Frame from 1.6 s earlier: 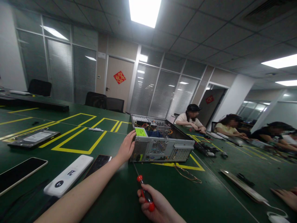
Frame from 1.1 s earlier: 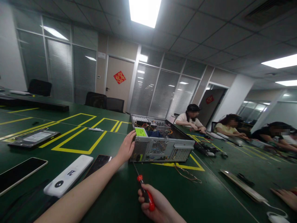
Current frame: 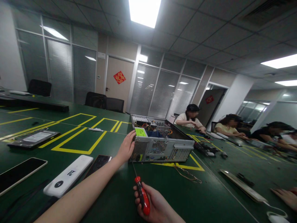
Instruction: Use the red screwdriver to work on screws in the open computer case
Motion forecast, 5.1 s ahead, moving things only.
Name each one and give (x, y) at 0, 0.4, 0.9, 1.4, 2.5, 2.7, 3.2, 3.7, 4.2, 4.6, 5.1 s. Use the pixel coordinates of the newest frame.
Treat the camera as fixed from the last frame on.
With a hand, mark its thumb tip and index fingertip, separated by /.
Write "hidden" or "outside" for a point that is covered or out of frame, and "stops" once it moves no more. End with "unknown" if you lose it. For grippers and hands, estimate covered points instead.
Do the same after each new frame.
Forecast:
red and black screwdriver: (140, 189) (143, 187) (143, 186) (144, 188) (148, 187) (148, 187) (147, 188) (148, 188) (148, 189) (146, 190) (146, 190)
right hand: (142, 181)/(135, 188) (142, 182)/(140, 187) (144, 178)/(137, 184) (146, 180)/(140, 186) (150, 180)/(145, 185) (150, 179)/(145, 184) (148, 180)/(144, 186) (148, 179)/(146, 185) (152, 195)/(146, 184) (148, 200)/(143, 185) (148, 201)/(143, 187)

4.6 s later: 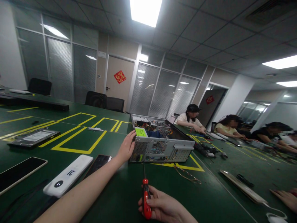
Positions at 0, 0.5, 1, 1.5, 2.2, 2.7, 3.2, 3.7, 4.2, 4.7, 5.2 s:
right hand: (147, 201)/(143, 185) (147, 201)/(143, 187) (148, 199)/(143, 186) (147, 191)/(146, 190) (153, 204)/(145, 186) (147, 197)/(144, 191) (149, 199)/(141, 190) (149, 189)/(143, 189) (148, 192)/(145, 190) (150, 201)/(143, 189) (146, 195)/(145, 190)

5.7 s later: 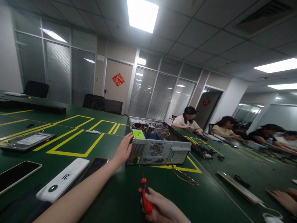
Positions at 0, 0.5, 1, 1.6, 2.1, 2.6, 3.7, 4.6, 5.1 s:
red and black screwdriver: (145, 188) (145, 192) (146, 174) (146, 173) (146, 174) (145, 175) (142, 171) (137, 172) (139, 172)
right hand: (145, 194)/(141, 189) (146, 213)/(142, 201) (143, 184)/(142, 177) (144, 182)/(142, 177) (144, 183)/(142, 177) (144, 180)/(141, 179) (146, 169)/(137, 176) (143, 182)/(134, 172) (141, 178)/(135, 177)

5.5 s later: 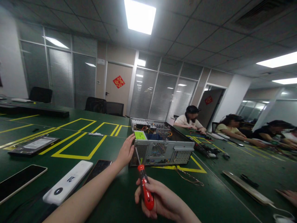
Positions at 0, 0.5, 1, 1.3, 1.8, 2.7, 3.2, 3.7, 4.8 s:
red and black screwdriver: (143, 177) (163, 196) (160, 193) (159, 191) (161, 189) (153, 193) (154, 191) stops
right hand: (145, 182)/(138, 183) (163, 191)/(160, 202) (160, 188)/(157, 198) (159, 188)/(156, 197) (161, 187)/(162, 192) (154, 186)/(149, 194) (156, 187)/(149, 191) (155, 186)/(150, 191) (155, 186)/(152, 194)

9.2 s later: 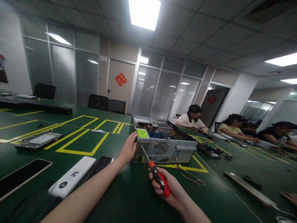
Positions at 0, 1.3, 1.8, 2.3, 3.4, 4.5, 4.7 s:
red and black screwdriver: (155, 172) (151, 170) (150, 171) (152, 171) (148, 172) stops
right hand: (156, 167)/(151, 170) (151, 162)/(147, 167) (150, 164)/(144, 167) (153, 161)/(146, 167) (152, 165)/(143, 169) (151, 166)/(145, 173) (151, 166)/(141, 169)

